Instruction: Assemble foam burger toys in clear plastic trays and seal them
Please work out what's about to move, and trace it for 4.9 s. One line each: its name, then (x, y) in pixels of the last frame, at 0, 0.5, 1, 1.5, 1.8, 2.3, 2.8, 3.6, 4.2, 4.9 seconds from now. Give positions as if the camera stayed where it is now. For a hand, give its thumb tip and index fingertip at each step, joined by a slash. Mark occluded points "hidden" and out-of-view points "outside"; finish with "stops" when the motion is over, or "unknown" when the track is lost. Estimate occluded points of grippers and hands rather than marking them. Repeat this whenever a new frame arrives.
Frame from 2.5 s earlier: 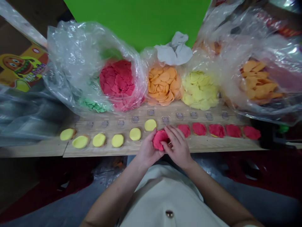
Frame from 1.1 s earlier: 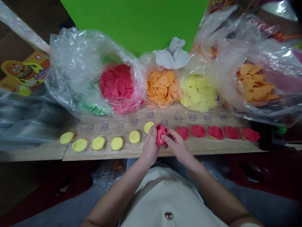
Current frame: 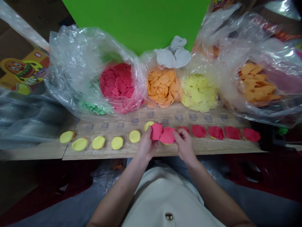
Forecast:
red foam slice: hidden hidden hidden hidden hidden hidden (150, 137) (148, 127) stops
red foam slice: hidden hidden hidden hidden hidden hidden (146, 144) (124, 145) (129, 142) (134, 139)
left hand: (151, 126)/(157, 123) (147, 134)/(147, 129) (161, 151)/(167, 144) (163, 149)/(166, 146) (144, 127)/(158, 132) (140, 128)/(154, 131) (145, 133)/(150, 133) (124, 129)/(128, 129) (145, 137)/(144, 127) (124, 135)/(124, 132)
right hand: (174, 132)/(177, 137) (171, 140)/(166, 137) (175, 149)/(170, 141) (175, 146)/(171, 138) (156, 140)/(156, 128) (149, 136)/(147, 128) (154, 137)/(150, 137) (151, 123)/(149, 121) (161, 127)/(154, 121) (134, 136)/(134, 133)

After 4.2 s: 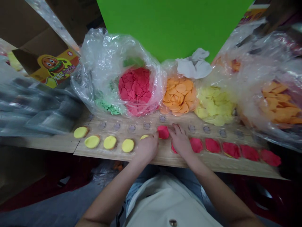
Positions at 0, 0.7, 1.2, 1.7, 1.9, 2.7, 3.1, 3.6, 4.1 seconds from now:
red foam slice: (140, 146) (146, 143) (145, 140) stops
left hand: (157, 144)/(157, 133) (139, 140)/(138, 135) (143, 156)/(146, 146) (152, 161)/(149, 146) (145, 152)/(146, 144) (122, 64)/(114, 56) (120, 70)/(115, 60) unknown
right hand: (174, 136)/(168, 128) (147, 141)/(147, 138) (148, 140)/(147, 138) (149, 124)/(144, 120) (126, 92)/(130, 84) (129, 74)/(139, 66) (136, 73)/(138, 71) (148, 103)/(146, 93) (146, 102)/(149, 95)

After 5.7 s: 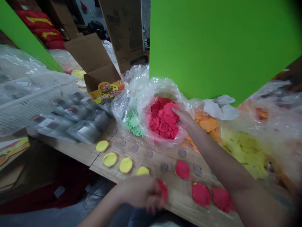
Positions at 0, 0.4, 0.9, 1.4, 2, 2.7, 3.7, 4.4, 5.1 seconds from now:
red foam slice: hidden hidden hidden (163, 123) (145, 175) stops
red foam slice: hidden hidden hidden hidden hidden hidden (112, 191) (123, 167) (118, 171)
bunch of red foam slices: (169, 115) (167, 120) (165, 124) (143, 146) (109, 209) (113, 184) (99, 181) (109, 194) (111, 189)
right hand: (172, 109)/(170, 108) (169, 115)/(169, 112) (164, 118)/(165, 108) (166, 124)/(166, 120) (144, 172)/(143, 169) (152, 178)/(146, 170) (113, 191)/(113, 189) (127, 164)/(122, 158) (132, 173)/(126, 163)

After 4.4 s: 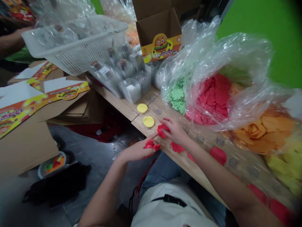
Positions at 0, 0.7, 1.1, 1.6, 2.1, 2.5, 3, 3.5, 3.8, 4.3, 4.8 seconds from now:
red foam slice: (163, 131) (159, 132) stops
bunch of red foam slices: (152, 146) (153, 143) (155, 146) (154, 145) (157, 149) (148, 142) (149, 139) (131, 133) (126, 129) (143, 131) (144, 128)
left hand: (154, 151)/(157, 134) (155, 149)/(157, 131) (155, 151)/(161, 136) (155, 149)/(157, 131) (157, 154)/(161, 138) (148, 137)/(154, 132) (148, 137)/(154, 130) (129, 125)/(133, 122) (132, 131)/(132, 123) (143, 135)/(147, 120) (144, 130)/(147, 117)
right hand: (166, 130)/(162, 123) (167, 138)/(163, 129) (169, 140)/(164, 132) (168, 137)/(162, 128) (169, 135)/(162, 127) (159, 140)/(157, 129) (157, 134)/(155, 129) (152, 118)/(150, 118) (145, 114)/(145, 113) (153, 117)/(150, 112) (158, 120)/(152, 114)

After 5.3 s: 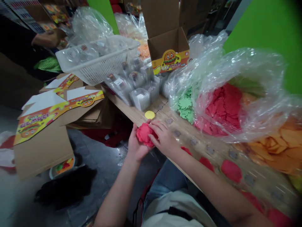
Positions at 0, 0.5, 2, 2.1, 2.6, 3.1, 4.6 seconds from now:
red foam slice: hidden hidden hidden (158, 141) (148, 112) (150, 114) (152, 113)
bunch of red foam slices: (146, 135) (152, 139) (157, 145) (155, 141) (137, 135) (142, 135) (142, 136)
left hand: (137, 124)/(151, 121) (147, 127)/(159, 130) (153, 137)/(162, 139) (150, 135)/(157, 135) (134, 124)/(137, 122) (148, 123)/(147, 114) (151, 126)/(152, 116)
right hand: (151, 135)/(148, 125) (151, 139)/(151, 134) (159, 150)/(152, 147) (163, 139)/(156, 135) (150, 110)/(150, 108) (157, 111)/(154, 111) (160, 114)/(157, 113)

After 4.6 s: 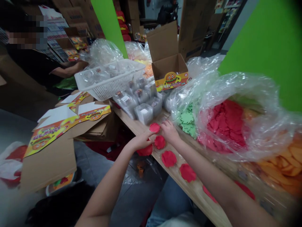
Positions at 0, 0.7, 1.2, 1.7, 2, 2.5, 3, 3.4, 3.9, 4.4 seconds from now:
bunch of red foam slices: (145, 150) (160, 142) (231, 119) (230, 115) stops
bunch of green foam lettuce pieces: hidden hidden hidden (191, 110) (190, 111) (194, 111) (189, 110) (180, 119) (163, 138) (146, 141)
left hand: (154, 140)/(155, 131) (163, 132)/(163, 127) (202, 142)/(202, 139) (193, 126)/(195, 112) (193, 120)/(194, 117) (195, 118)/(192, 112) (192, 106)/(191, 106) (175, 117)/(179, 115) (160, 140)/(163, 137) (147, 142)/(146, 140)
right hand: (163, 128)/(160, 127) (171, 147)/(167, 140) (250, 122)/(250, 115) (210, 128)/(206, 128) (209, 130)/(203, 128) (209, 131)/(203, 129) (194, 117)/(194, 112) (199, 124)/(197, 126) (176, 133)/(177, 135) (170, 128)/(171, 130)

